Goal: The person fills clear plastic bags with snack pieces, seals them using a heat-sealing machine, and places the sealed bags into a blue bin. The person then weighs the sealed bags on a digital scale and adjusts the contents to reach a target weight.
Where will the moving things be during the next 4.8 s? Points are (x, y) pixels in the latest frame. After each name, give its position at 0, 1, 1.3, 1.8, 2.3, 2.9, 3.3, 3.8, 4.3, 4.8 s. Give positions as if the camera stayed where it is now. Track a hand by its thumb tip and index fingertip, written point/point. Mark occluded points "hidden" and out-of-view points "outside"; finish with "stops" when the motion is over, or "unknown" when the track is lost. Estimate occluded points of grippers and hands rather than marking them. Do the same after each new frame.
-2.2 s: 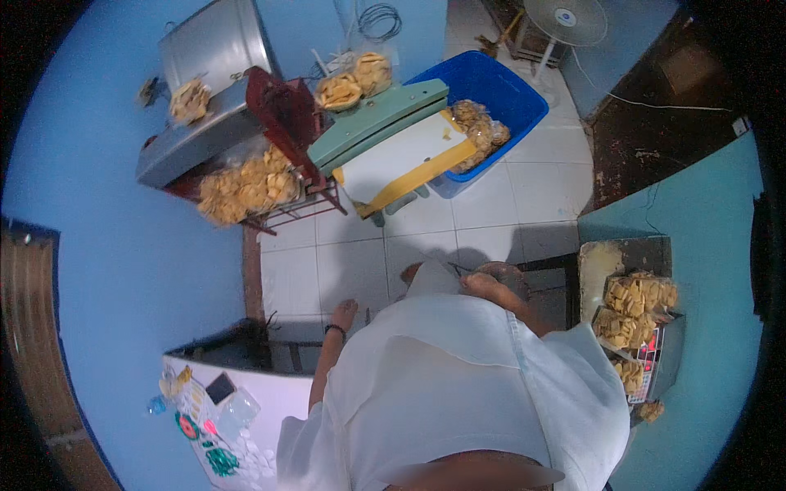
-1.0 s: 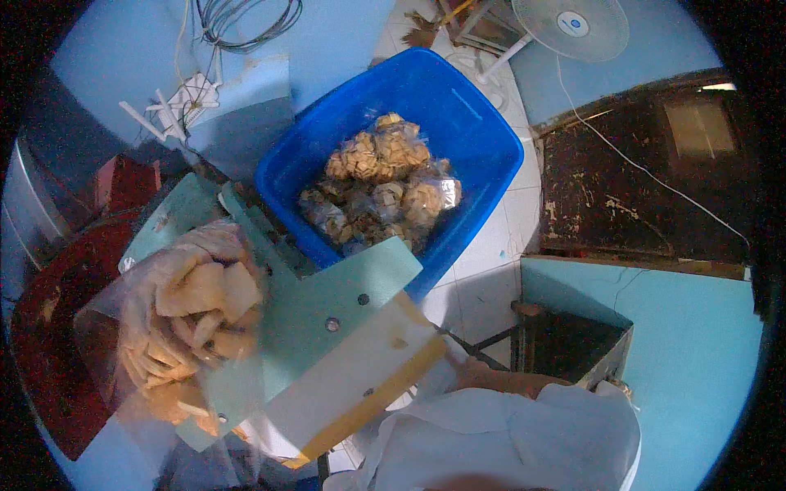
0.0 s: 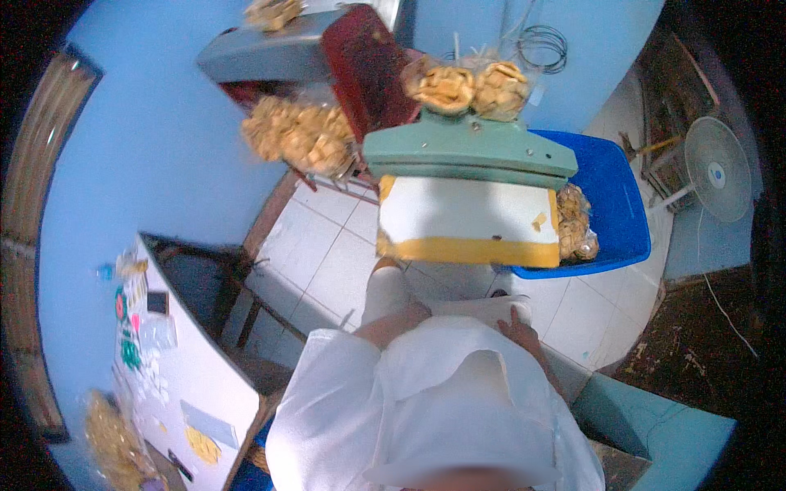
clear bag of snack pieces: (500, 90) (500, 90) (501, 91) (439, 239) (423, 215) (412, 222) (409, 231) (406, 236) (399, 243) (409, 235)
right hand: (498, 329)/(513, 304) (508, 142)/(515, 117) (506, 76)/(508, 69) (439, 213)/(420, 194) (411, 275)/(458, 183) (423, 231)/(425, 204) (430, 214)/(425, 207) (420, 220)/(415, 211) (403, 237)/(402, 226) (432, 222)/(431, 215)

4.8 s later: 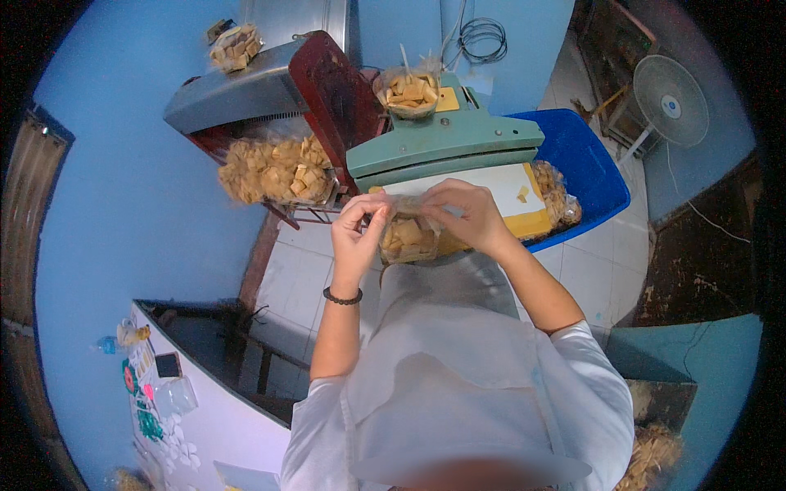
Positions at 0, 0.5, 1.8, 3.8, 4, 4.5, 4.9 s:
clear bag of snack pieces: (409, 233) (414, 239) (380, 230) (404, 234) (402, 232) (385, 231) (379, 217)
left hand: (387, 212)/(388, 208) (397, 221)/(394, 210) (339, 236)/(342, 220) (378, 214)/(372, 211) (376, 193)/(363, 192) (343, 234)/(349, 217) (331, 214)/(342, 199)
right hand: (430, 211)/(427, 206) (423, 215)/(417, 206) (373, 190)/(365, 198) (415, 200)/(413, 194) (411, 188)/(410, 175) (388, 191)/(379, 195) (379, 175)/(373, 186)

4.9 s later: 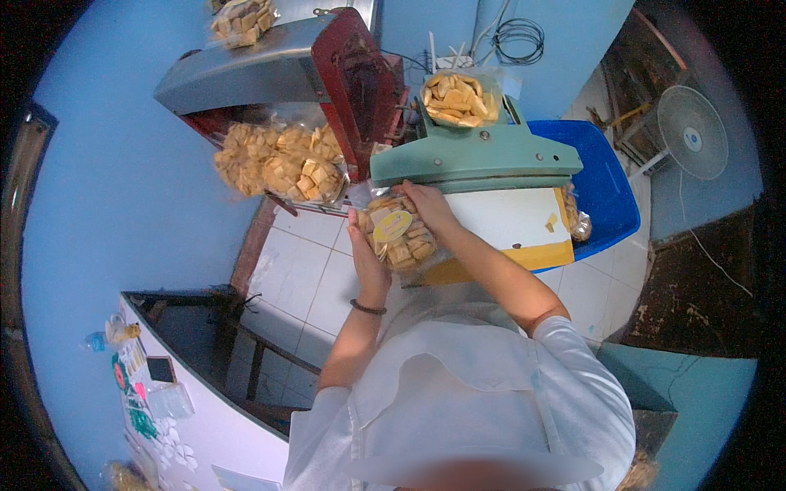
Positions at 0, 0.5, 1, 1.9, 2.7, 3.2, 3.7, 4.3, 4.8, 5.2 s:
clear bag of snack pieces: (398, 231) (472, 212) (477, 216) (476, 215) (479, 218) (560, 230) (591, 211) hidden hidden hidden
clear bag of snack pieces: (459, 99) (459, 99) (459, 99) (459, 99) (459, 99) (459, 99) (459, 99) (473, 205) (452, 238) (419, 241)
left hand: (347, 227)/(358, 207) (435, 189)/(442, 191) (434, 235)/(432, 222) (438, 234)/(441, 224) (438, 224)/(443, 217) (437, 231)/(439, 223) (439, 232)/(441, 225) (410, 229)/(439, 213) (393, 228)/(403, 196) (443, 280)/(380, 208)
right hand: (402, 183)/(392, 192) (502, 183)/(490, 181) (524, 198)/(510, 198) (461, 248)/(488, 197) (478, 231)/(488, 189) (557, 258)/(576, 227) (489, 153)/(489, 128) (483, 117)/(477, 103) (442, 297)/(438, 207) (424, 285)/(445, 205)

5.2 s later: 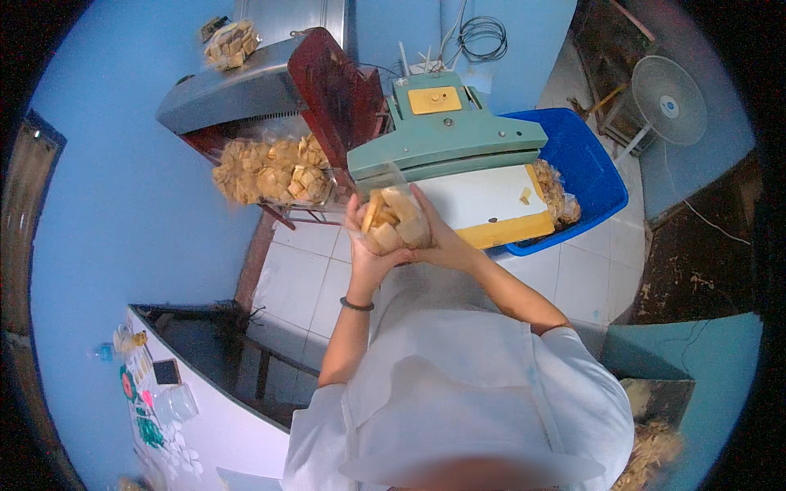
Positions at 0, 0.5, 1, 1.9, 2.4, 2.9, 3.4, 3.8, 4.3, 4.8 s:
clear bag of snack pieces: (393, 218) (397, 224) (399, 231) (403, 234) (390, 236) (386, 214) (405, 229) (403, 229) (407, 234) (396, 228)
left hand: (419, 252)/(357, 194) (383, 230)/(384, 207) (373, 224)/(375, 217) (375, 189)/(362, 191) (347, 238)/(353, 221) (337, 202)/(348, 189) (375, 204)/(360, 192) (384, 216)/(381, 200) (381, 214)/(377, 212) (361, 198)/(359, 195)
right hand: (401, 258)/(415, 186) (415, 229)/(403, 203) (413, 211)/(407, 204) (413, 179)/(413, 177) (390, 190)/(379, 196) (401, 175)/(391, 181) (421, 203)/(419, 197) (410, 210)/(414, 174) (419, 200)/(418, 196) (412, 189)/(400, 186)

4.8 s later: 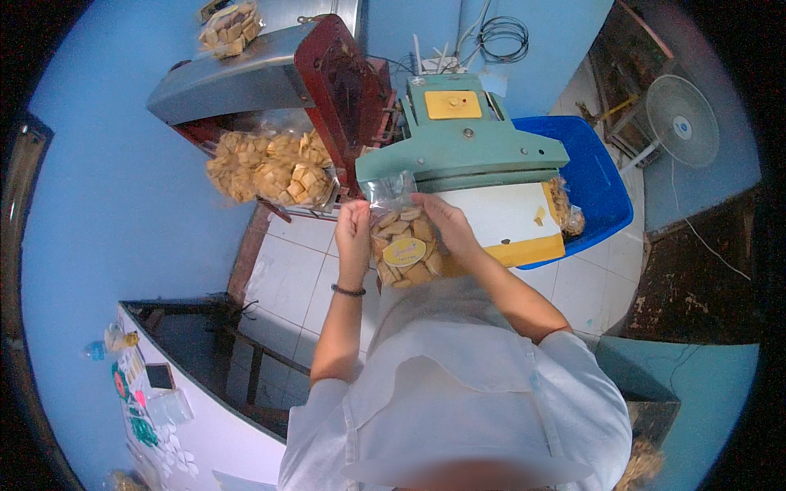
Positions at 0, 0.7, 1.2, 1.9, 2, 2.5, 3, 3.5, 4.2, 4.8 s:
clear bag of snack pieces: (404, 243) (389, 228) (460, 210) (461, 212) (461, 212) (458, 207) (459, 200) (493, 226) hidden hidden
clear bag of snack pieces: (308, 185) (308, 185) (308, 185) (308, 185) (308, 185) (308, 185) (308, 185) (308, 185) (306, 186) (332, 228)
left hand: (368, 209)/(365, 204) (334, 220)/(349, 200) (420, 187)/(426, 192) (426, 231)/(426, 222) (425, 232)/(427, 224) (426, 231)/(429, 226) (427, 223)/(432, 218) (426, 224)/(430, 220) (307, 196)/(301, 191) (345, 176)/(336, 168)
right hand: (424, 203)/(411, 198) (394, 183)/(385, 191) (492, 175)/(483, 174) (502, 221)/(500, 215) (500, 220)/(500, 212) (443, 240)/(470, 189) (447, 218)/(465, 175) (493, 263)/(502, 220) (495, 222)/(504, 196) (426, 251)/(426, 207)

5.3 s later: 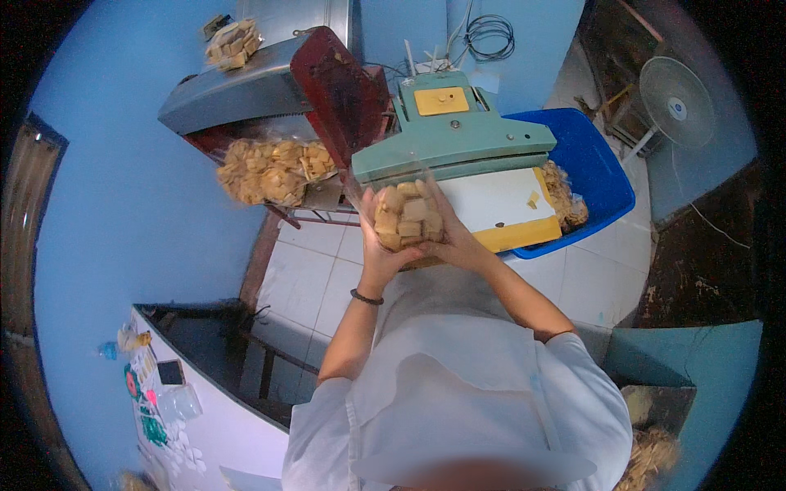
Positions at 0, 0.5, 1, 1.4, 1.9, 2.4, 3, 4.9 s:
clear bag of snack pieces: (407, 215) (416, 234) (444, 239) (458, 237) (425, 250) (403, 235) (394, 220) (446, 207)
left hand: (427, 254)/(369, 191) (398, 223)/(404, 214) (418, 203)/(408, 192) (445, 214)/(445, 203) (404, 206)/(394, 207) (365, 221)/(373, 206) (344, 205)/(353, 192) (322, 182)/(311, 180)
right hand: (415, 247)/(431, 180) (430, 208)/(421, 202) (462, 206)/(457, 200) (484, 214)/(481, 209) (443, 196)/(437, 194) (417, 197)/(401, 195) (403, 174)/(390, 188) (494, 175)/(485, 175)

